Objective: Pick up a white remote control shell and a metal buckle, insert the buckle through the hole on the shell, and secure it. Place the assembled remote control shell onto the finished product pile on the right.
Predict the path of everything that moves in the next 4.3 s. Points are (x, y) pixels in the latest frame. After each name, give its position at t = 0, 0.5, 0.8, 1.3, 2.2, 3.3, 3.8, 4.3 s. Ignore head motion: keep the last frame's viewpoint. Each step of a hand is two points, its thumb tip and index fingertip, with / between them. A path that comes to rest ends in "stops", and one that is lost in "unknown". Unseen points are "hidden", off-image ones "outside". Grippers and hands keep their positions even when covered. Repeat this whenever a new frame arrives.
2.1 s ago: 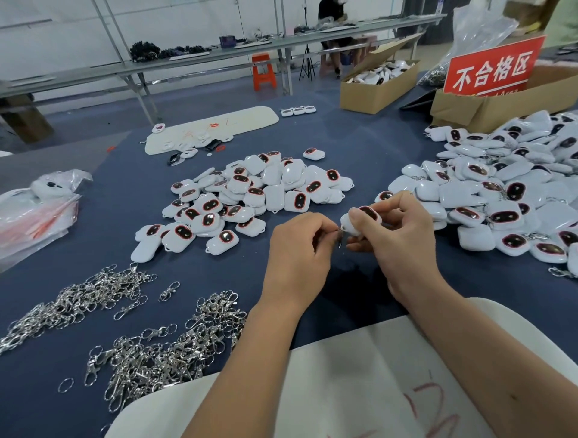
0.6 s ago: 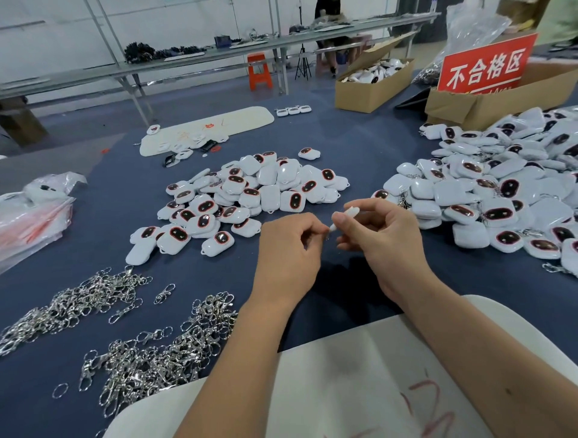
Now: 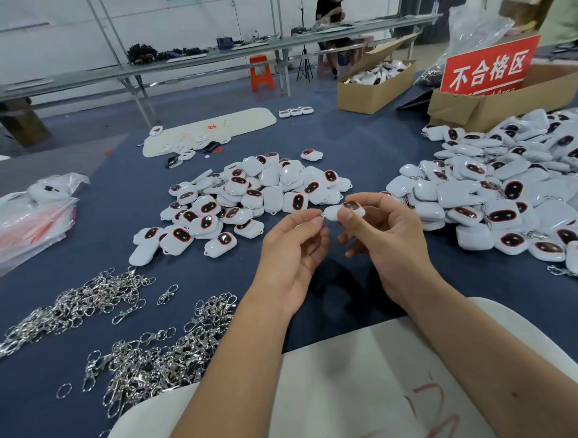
white remote control shell: (344, 211) (345, 217) (342, 215) (343, 214) (388, 209) stops
metal buckle: (322, 217) (318, 229) (319, 223) (318, 218) hidden hidden hidden hidden
white remote control shell: hidden hidden hidden hidden (311, 229) (282, 311) (343, 259) (340, 261)
metal buckle: hidden hidden hidden hidden hidden (243, 316) (316, 228) (312, 230)
left hand: (323, 224)/(322, 214) (320, 232)/(324, 228) (318, 230)/(318, 223) (316, 224)/(315, 217) (320, 228)/(323, 215) (233, 201)/(254, 230) (299, 232)/(313, 227) (297, 231)/(302, 225)
right hand: (341, 211)/(346, 203) (337, 214)/(346, 206) (335, 215)/(346, 204) (338, 213)/(347, 203) (404, 198)/(438, 174) (247, 320)/(253, 310) (326, 229)/(324, 238) (324, 231)/(326, 244)

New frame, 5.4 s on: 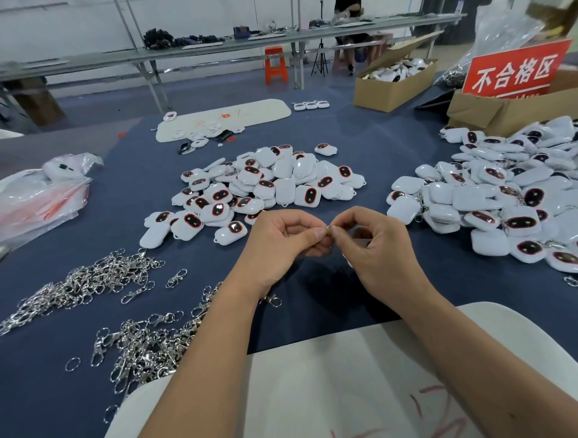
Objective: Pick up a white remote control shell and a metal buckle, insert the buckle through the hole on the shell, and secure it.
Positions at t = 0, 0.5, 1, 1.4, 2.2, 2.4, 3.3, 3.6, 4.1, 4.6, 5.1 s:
white remote control shell: (351, 258) (352, 255) (358, 243) (354, 250) (361, 229) (361, 230) (364, 231) (367, 232) (368, 228) (362, 224) (364, 220)
metal buckle: (329, 231) (331, 233) (332, 241) (328, 244) (340, 248) (341, 250) (343, 255) (348, 252) (352, 243) (348, 239) (340, 241)
left hand: (320, 233)/(327, 234) (321, 233)/(325, 236) (322, 237)/(328, 238) (319, 234)/(327, 238) (331, 238)/(337, 244) (331, 239)/(337, 245) (335, 235)/(341, 240) (334, 235)/(343, 239) (336, 239)/(348, 231) (339, 230)/(346, 225) (325, 229)/(336, 239)
right hand: (334, 230)/(333, 238) (337, 229)/(336, 235) (336, 235)/(336, 235) (337, 224)/(337, 232) (357, 209)/(348, 216) (355, 212)/(349, 220) (360, 219)/(353, 229) (364, 222)/(356, 231) (363, 216)/(354, 217) (360, 212)/(354, 214) (346, 216)/(351, 213)

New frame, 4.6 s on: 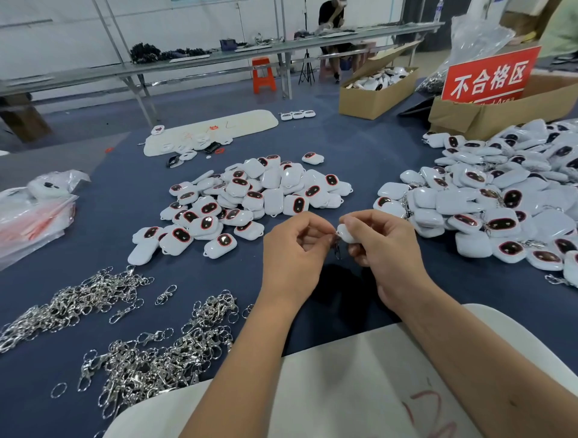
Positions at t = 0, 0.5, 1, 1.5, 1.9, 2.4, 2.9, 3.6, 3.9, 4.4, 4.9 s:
white remote control shell: (350, 232) (351, 228) (345, 221) (345, 221) (347, 220) (348, 219) (344, 223) (340, 222) (341, 223) (339, 223) (359, 221)
metal buckle: (336, 247) (329, 250) (321, 224) (327, 239) (324, 222) (311, 234) (321, 224) (316, 238) (317, 224) (302, 230) (322, 229)
left hand: (327, 239)/(333, 234) (313, 239)/(324, 248) (321, 225)/(318, 219) (322, 243)/(327, 238) (322, 229)/(324, 223) (319, 236)/(323, 231) (321, 229)/(320, 224) (319, 241)/(319, 237) (319, 230)/(318, 227) (314, 233)/(311, 225) (320, 234)/(321, 230)
right hand: (347, 220)/(341, 223) (333, 225)/(338, 222) (333, 227)/(335, 211) (334, 226)/(339, 214) (335, 225)/(345, 216) (336, 224)/(342, 215) (331, 229)/(343, 219) (328, 230)/(334, 218) (327, 234)/(343, 220) (327, 230)/(337, 220) (349, 209)/(359, 213)

